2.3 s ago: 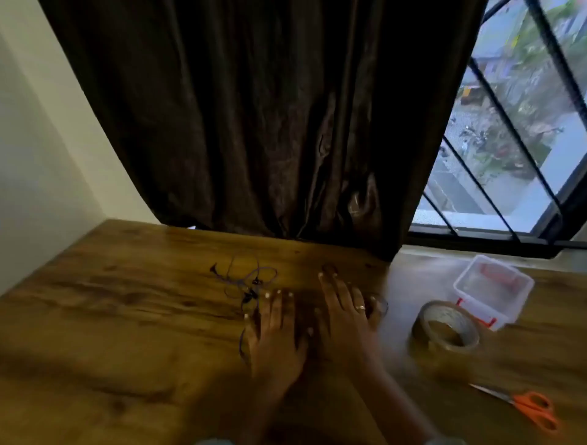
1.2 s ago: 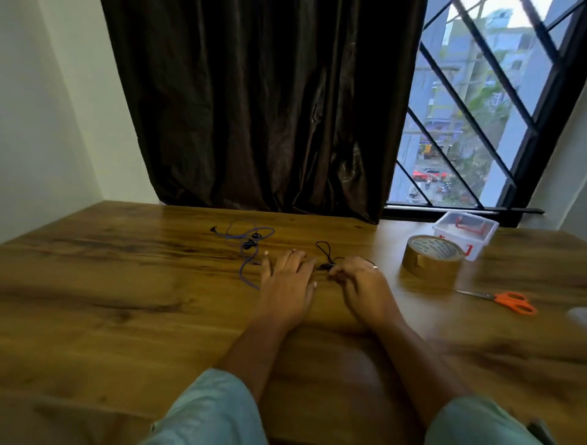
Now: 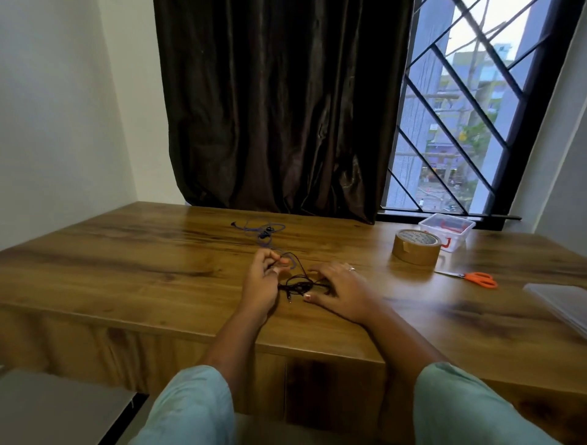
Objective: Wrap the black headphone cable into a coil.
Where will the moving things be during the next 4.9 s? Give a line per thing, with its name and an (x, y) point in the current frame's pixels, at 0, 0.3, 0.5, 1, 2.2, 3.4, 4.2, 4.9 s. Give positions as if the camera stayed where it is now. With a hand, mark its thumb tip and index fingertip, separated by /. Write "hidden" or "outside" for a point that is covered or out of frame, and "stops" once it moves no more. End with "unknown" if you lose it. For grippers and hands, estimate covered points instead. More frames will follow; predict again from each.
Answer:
black wired earphones: (298, 284) (311, 269) (335, 256) (352, 242) (330, 242) (335, 226) (337, 245) (334, 240)
left hand: (274, 266)/(279, 260) (290, 253)/(297, 245) (278, 226)/(287, 220) (316, 216)/(304, 231) (285, 200)/(328, 203) (306, 218)/(306, 215) (301, 215)/(306, 210) (250, 192)/(266, 196)
right hand: (305, 294)/(308, 267) (317, 275)/(317, 272) (358, 256)/(351, 252) (361, 248)/(376, 202) (352, 236)/(358, 235) (353, 211)/(383, 194) (369, 204)/(371, 196) (383, 231)/(380, 200)

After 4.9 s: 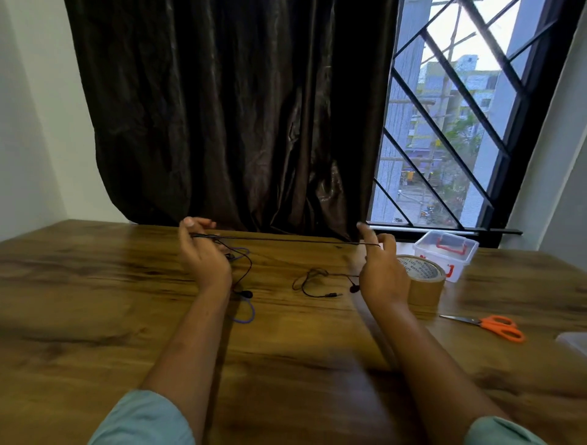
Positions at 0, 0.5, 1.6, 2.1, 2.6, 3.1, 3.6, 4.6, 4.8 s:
black wired earphones: (307, 275) (294, 285) (299, 295) (284, 258) (287, 281) (296, 290) (307, 292) (306, 323) (307, 323)
left hand: (184, 218)/(210, 222) (174, 242)/(164, 208) (298, 300)/(297, 303) (242, 240)/(255, 238) (249, 228)/(261, 233) (266, 256)/(281, 237) (288, 251)/(297, 248) (326, 275)/(318, 238) (311, 256)/(313, 262)
right hand: (371, 263)/(366, 222) (387, 267)/(375, 216) (325, 266)/(317, 259) (341, 255)/(342, 250) (333, 277)/(330, 280) (346, 227)/(330, 252) (379, 221)/(347, 248) (361, 221)/(322, 256) (375, 217)/(338, 251)

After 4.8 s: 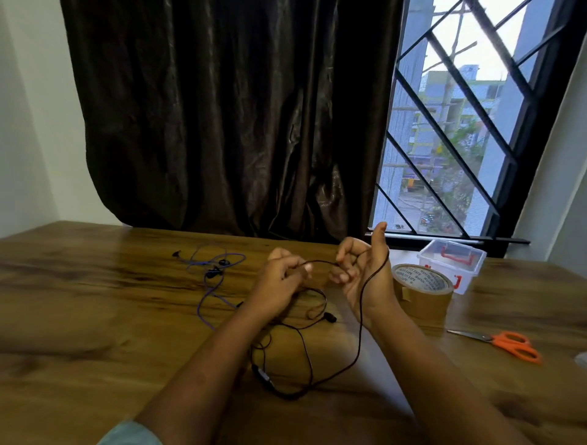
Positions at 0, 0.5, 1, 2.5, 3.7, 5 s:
black wired earphones: (305, 338) (291, 329) (296, 331) (301, 332) (301, 333) (294, 334)
left hand: (310, 264)/(313, 270) (235, 239)/(252, 244) (287, 254)/(296, 252) (299, 234)/(313, 234) (297, 235)/(315, 223) (291, 235)/(303, 218)
right hand: (380, 223)/(340, 260) (353, 294)/(345, 302) (309, 252)/(292, 255) (317, 262)/(314, 273) (308, 276)/(299, 282) (301, 281)/(296, 282)

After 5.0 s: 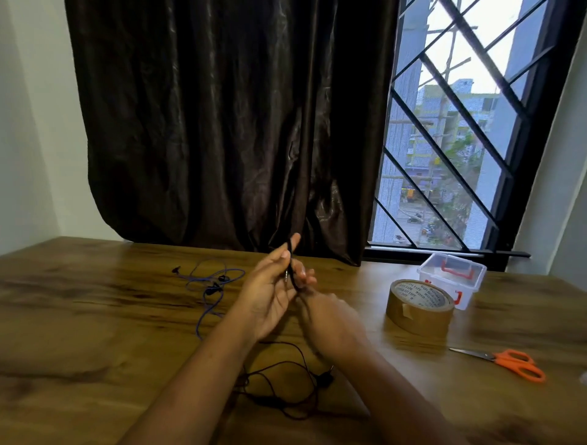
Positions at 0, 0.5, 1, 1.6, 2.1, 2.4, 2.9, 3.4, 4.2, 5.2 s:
black wired earphones: (293, 353) (316, 351) (316, 300) (284, 298) (322, 280) (315, 289) (278, 256) (296, 275) stops
left hand: (290, 252)/(301, 235) (300, 280)/(309, 257) (316, 274)/(340, 261) (277, 257)/(274, 235) (313, 286)/(325, 288) (312, 268)/(339, 272) (255, 233)/(277, 224) (289, 259)/(313, 263) (285, 261)/(307, 264) (282, 258)/(294, 270)
right hand: (300, 298)/(295, 299) (314, 279)/(320, 284) (338, 270)/(332, 273) (288, 302)/(293, 312) (338, 268)/(342, 268) (336, 270)/(331, 271) (355, 290)/(341, 278) (307, 291)/(317, 247) (320, 271)/(310, 269) (316, 280)/(314, 278)

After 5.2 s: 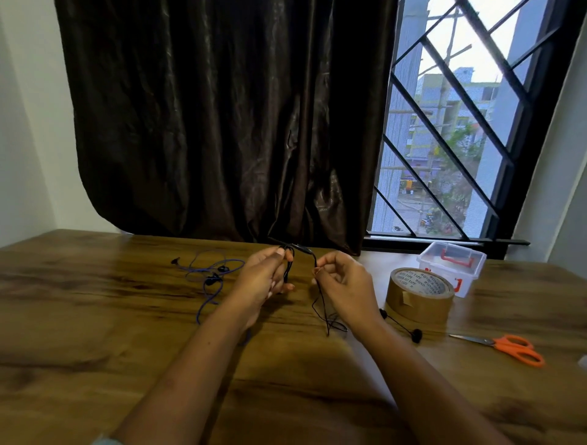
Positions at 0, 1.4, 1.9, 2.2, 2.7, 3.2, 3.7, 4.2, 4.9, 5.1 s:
black wired earphones: (293, 266) (287, 261) (272, 247) (290, 264) (313, 280) (285, 262) (296, 275) (278, 254) (271, 254) (271, 254)
left hand: (282, 248)/(294, 259) (286, 243)/(298, 233) (284, 251)/(292, 237) (299, 272)/(304, 264) (312, 265)/(338, 275) (275, 242)/(299, 247) (295, 259)/(313, 272) (266, 234)/(288, 229) (263, 235)/(281, 231) (262, 236)/(279, 231)
right hand: (317, 268)/(314, 266) (300, 285)/(289, 290) (279, 296)/(277, 311) (302, 277)/(300, 279) (338, 259)/(333, 262) (314, 284)/(318, 303) (308, 275)/(300, 262) (319, 281)/(303, 281) (308, 293)/(314, 238) (315, 293)/(311, 254)

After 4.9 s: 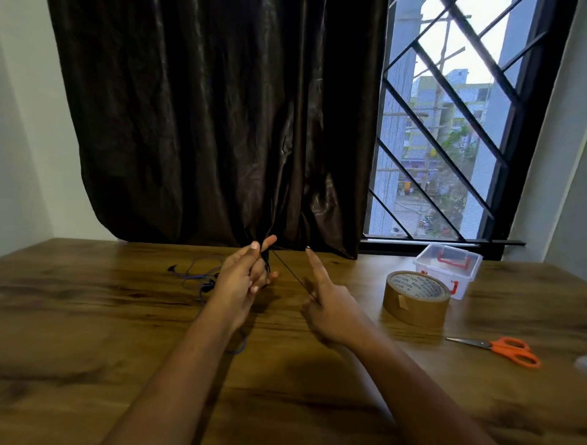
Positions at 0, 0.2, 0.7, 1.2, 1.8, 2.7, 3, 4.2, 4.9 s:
black wired earphones: (267, 261) (266, 260) (296, 276) (302, 277) (253, 269) (307, 300) (308, 300) (295, 294) (299, 288)
left hand: (258, 242)/(276, 237) (257, 242)/(274, 238) (291, 259)/(315, 261) (296, 259)/(324, 260) (250, 242)/(254, 229) (302, 281)/(300, 297) (302, 280)/(298, 295) (293, 268)/(298, 287) (295, 265)/(300, 286)
right hand: (304, 299)/(309, 243) (311, 298)/(307, 259) (296, 293)/(304, 248) (302, 287)/(289, 275) (269, 316)/(266, 317) (319, 279)/(308, 283) (314, 278)/(305, 285) (301, 290)/(299, 292) (303, 286)/(313, 258)

